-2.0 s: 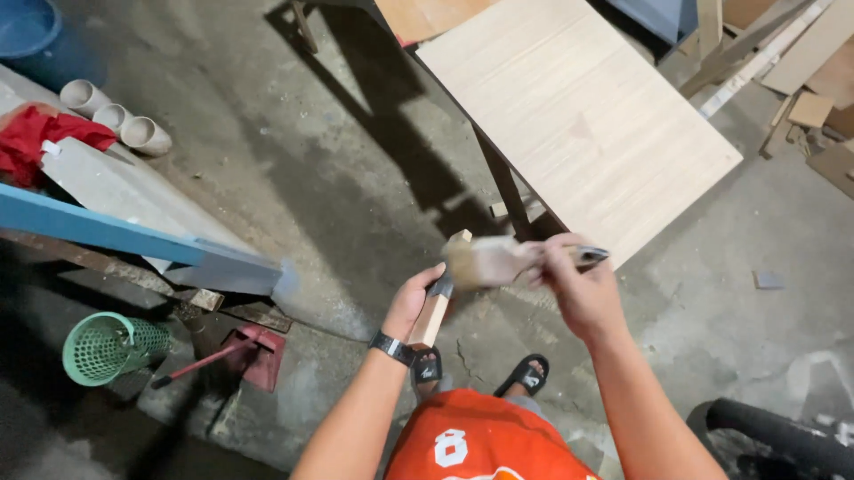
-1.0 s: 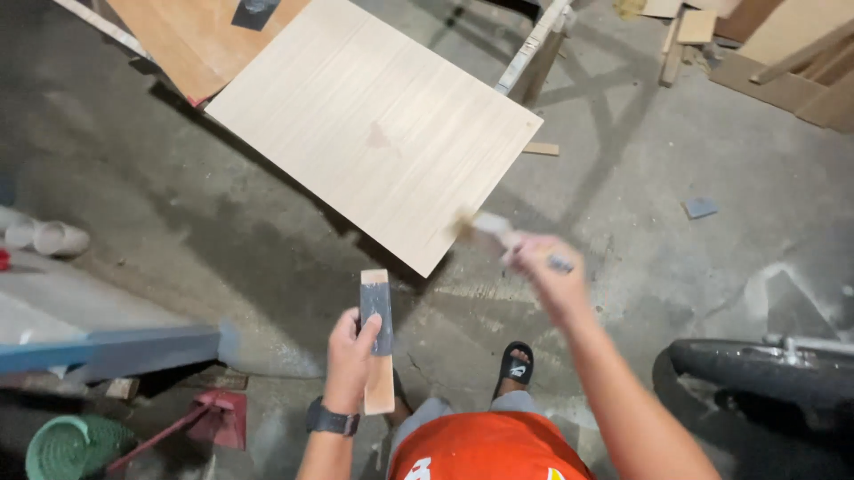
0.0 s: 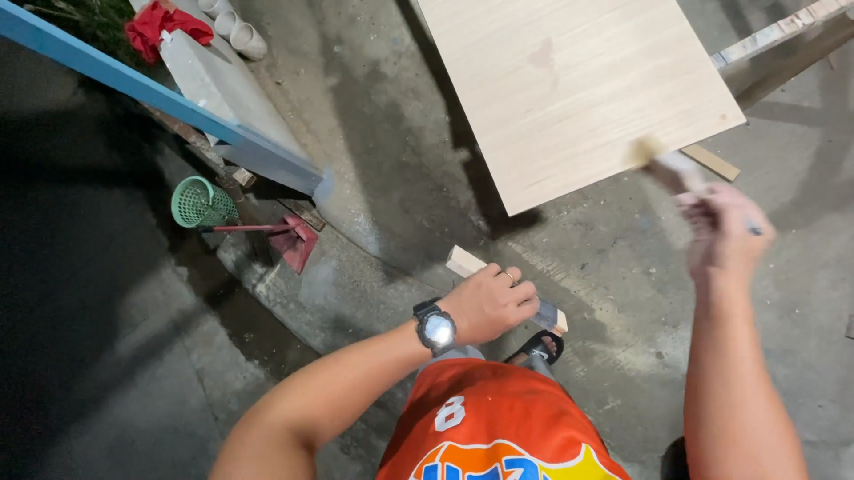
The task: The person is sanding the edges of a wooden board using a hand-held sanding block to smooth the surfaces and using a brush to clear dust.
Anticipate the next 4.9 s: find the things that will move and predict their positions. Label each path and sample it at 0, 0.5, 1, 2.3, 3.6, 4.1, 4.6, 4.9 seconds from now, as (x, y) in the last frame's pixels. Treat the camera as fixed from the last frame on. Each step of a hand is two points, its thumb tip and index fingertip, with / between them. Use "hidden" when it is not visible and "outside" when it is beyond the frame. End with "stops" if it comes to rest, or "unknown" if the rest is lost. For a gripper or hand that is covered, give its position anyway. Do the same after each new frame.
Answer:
paintbrush with pale bristles: (691, 184) (597, 216) (592, 244) (647, 231) (452, 176) (403, 192) (435, 144) (448, 165)
wooden sanding block wrapped in dark sandpaper: (508, 291) (496, 305) (510, 305) (489, 276) (399, 190) (396, 189) (417, 195) (425, 201)
left hand: (526, 303)/(525, 304) (509, 318)/(513, 316) (521, 317)/(524, 314) (501, 282)/(500, 265) (401, 195)/(408, 182) (402, 171)/(410, 165) (414, 163)/(433, 162) (424, 170)/(440, 166)
right hand: (707, 199)/(709, 194) (623, 226)/(620, 222) (620, 243)/(616, 242) (655, 244)/(659, 237) (460, 179)/(461, 173) (424, 178)/(428, 169) (422, 168)/(420, 160) (437, 199)/(435, 189)

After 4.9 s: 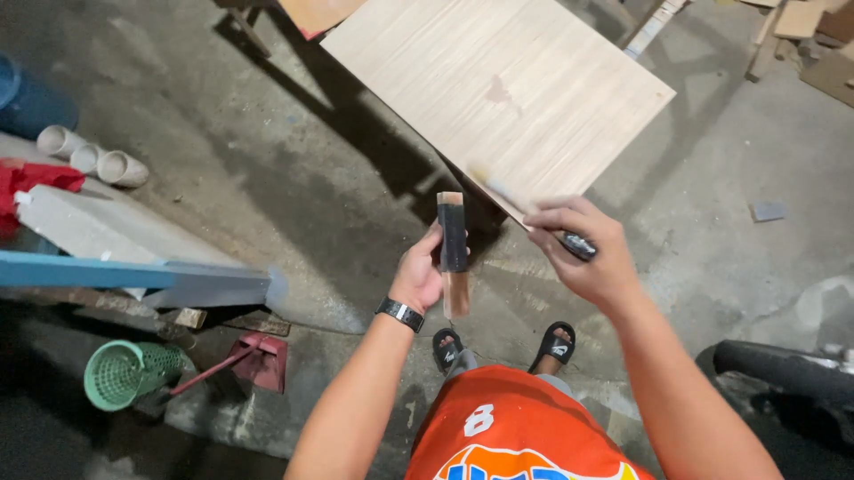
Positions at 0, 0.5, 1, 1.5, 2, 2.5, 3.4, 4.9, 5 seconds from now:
paintbrush with pale bristles: (524, 208) (679, 182) (627, 200) (630, 212) (692, 135) (683, 155) (481, 285) (707, 200) (656, 216)
wooden sanding block wrapped in dark sandpaper: (454, 253) (403, 260) (443, 282) (490, 291) (523, 298) (509, 315) (406, 343) (454, 302) (462, 299)
left hand: (442, 224)/(452, 215) (389, 235)/(392, 225) (439, 255)/(439, 238) (487, 262)/(477, 244) (519, 270)/(504, 251) (504, 287)/(484, 272) (397, 319)/(393, 302) (454, 275)/(455, 257) (461, 271)/(460, 253)
right hand: (526, 245)/(522, 235) (667, 199)/(669, 192) (641, 189)/(634, 188) (644, 220)/(636, 215) (694, 153)/(688, 146) (681, 182)/(682, 178) (481, 300)/(480, 294) (687, 220)/(687, 212) (662, 234)/(657, 225)

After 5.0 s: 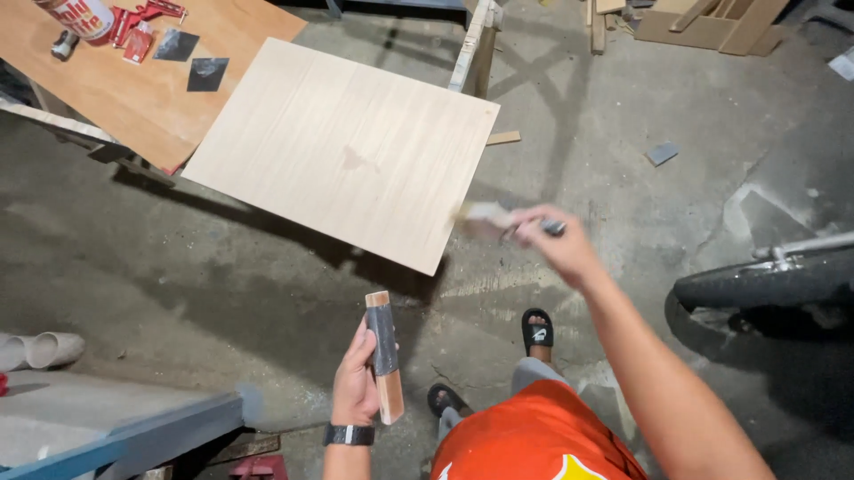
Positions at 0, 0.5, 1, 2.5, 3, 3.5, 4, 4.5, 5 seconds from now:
paintbrush with pale bristles: (506, 220) (557, 79) (524, 115) (451, 149) (208, 94) (151, 112) stops
wooden sanding block wrapped in dark sandpaper: (384, 356) (428, 312) (450, 293) (417, 324) (290, 332) (185, 327) (214, 246) (216, 213) (147, 244)
left hand: (370, 332)/(372, 312) (410, 290)/(418, 282) (428, 273)/(437, 267) (393, 307)/(392, 303) (266, 318)/(282, 308) (172, 308)/(188, 305) (205, 227)/(219, 236) (211, 186)/(226, 197) (147, 220)/(163, 230)
right hand: (518, 233)/(510, 227) (560, 92)/(559, 86) (543, 116)/(537, 111) (467, 131)/(459, 129) (211, 104)/(200, 102) (144, 148)/(145, 132) (289, 225)/(273, 204) (340, 272)/(332, 238) (257, 243)/(255, 210)

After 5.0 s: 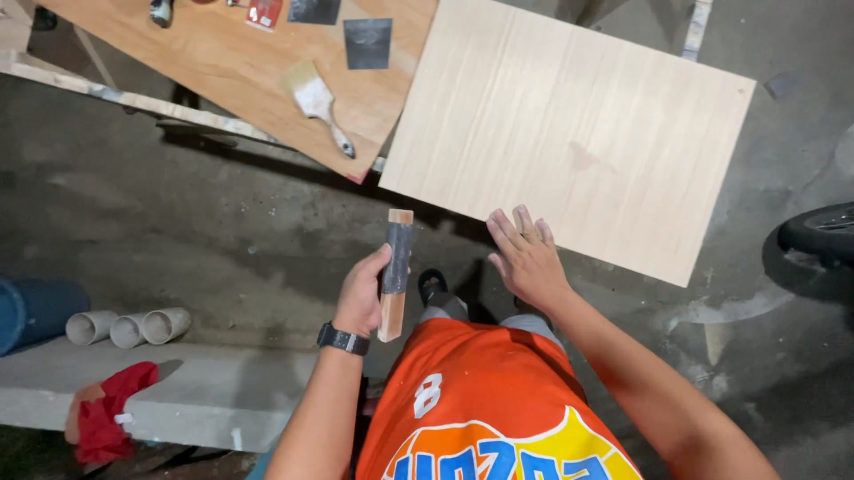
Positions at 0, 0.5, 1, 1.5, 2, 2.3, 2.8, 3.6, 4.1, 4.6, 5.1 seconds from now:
wooden sanding block wrapped in dark sandpaper: (395, 273) (359, 295) (392, 279) (475, 277) (486, 276) (488, 283) (558, 289) (669, 309) (616, 305) (626, 277) (632, 250)
left hand: (392, 249)/(402, 255) (354, 268)/(365, 272) (394, 252)/(404, 255) (486, 259)/(491, 254) (500, 261)/(492, 236) (495, 263)/(485, 252) (555, 265)/(540, 264) (508, 190)/(480, 134) (516, 180)/(505, 101) (499, 166)/(507, 88) (500, 166)/(506, 88)
right hand: (492, 257)/(489, 222) (392, 226)/(385, 190) (478, 255)/(482, 220) (638, 304)/(663, 293) (486, 278)/(503, 243) (493, 280)/(500, 242) (548, 288)/(575, 260) (654, 296)/(681, 284) (603, 290)/(633, 279) (619, 257)/(650, 261) (622, 233)/(650, 237)

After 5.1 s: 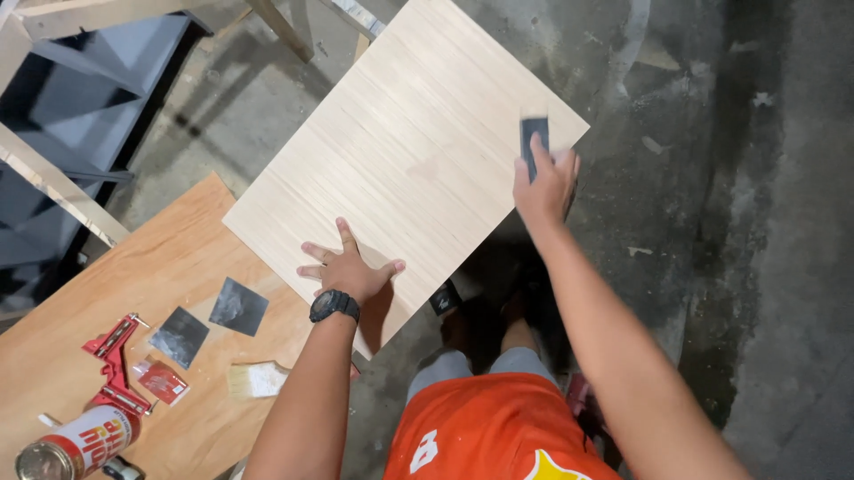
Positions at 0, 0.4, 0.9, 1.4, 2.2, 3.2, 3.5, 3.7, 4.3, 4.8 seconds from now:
wooden sanding block wrapped in dark sandpaper: (538, 163) (533, 176) (519, 231) (530, 249) (497, 242) (508, 243) (409, 317) (442, 289) (391, 337) (478, 276)
left hand: (404, 262)/(337, 222) (402, 261)/(336, 221) (400, 263)/(336, 222) (401, 266)/(336, 224) (399, 268)/(335, 225) (352, 309)/(325, 252) (348, 306)/(326, 252) (349, 305)/(327, 252) (344, 301)/(328, 252) (344, 299)/(330, 252)
right hand: (518, 164)/(534, 141) (515, 174)/(530, 150) (499, 227)/(509, 204) (513, 248)/(514, 227) (487, 252)/(469, 240) (498, 258)/(476, 247) (405, 326)/(382, 327) (431, 298)/(415, 294) (386, 341)/(368, 342) (463, 288)/(447, 276)

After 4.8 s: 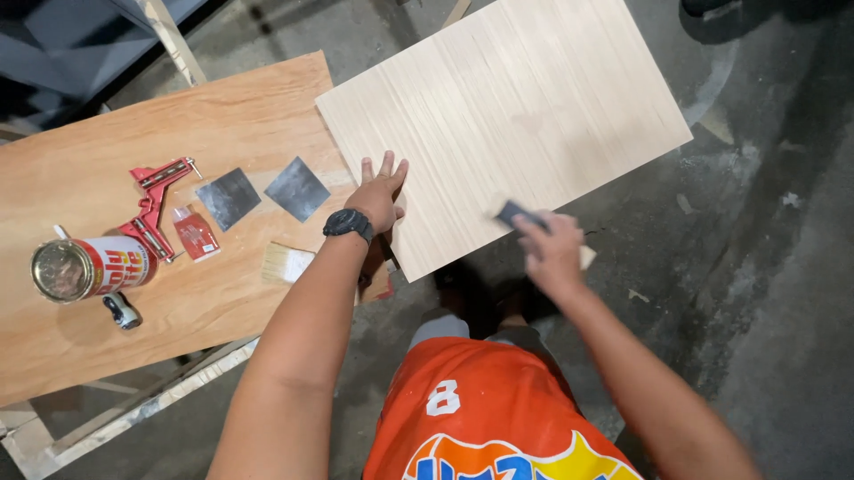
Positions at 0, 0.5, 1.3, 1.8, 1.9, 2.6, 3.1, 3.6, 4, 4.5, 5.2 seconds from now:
wooden sanding block wrapped in dark sandpaper: (542, 232) (467, 264) (425, 281) (437, 282) (471, 268) (544, 231) (548, 232) (539, 237) (606, 186) (682, 145) (660, 150)
left hand: (401, 213)/(402, 164) (401, 214)/(402, 164) (399, 213)/(401, 163) (399, 211)/(400, 160) (400, 211)/(401, 161) (398, 208)/(400, 158) (453, 232)/(415, 162) (503, 236)/(492, 176) (499, 234)/(487, 172) (498, 237)/(491, 179) (492, 239)/(483, 174)
right hand: (522, 240)/(513, 222) (448, 277)/(435, 269) (415, 290)/(401, 285) (431, 290)/(416, 284) (459, 274)/(447, 266) (528, 234)/(529, 217) (534, 233)/(537, 214) (526, 234)/(530, 215) (592, 184)/(607, 167) (666, 145)/(680, 129) (643, 148)/(664, 132)

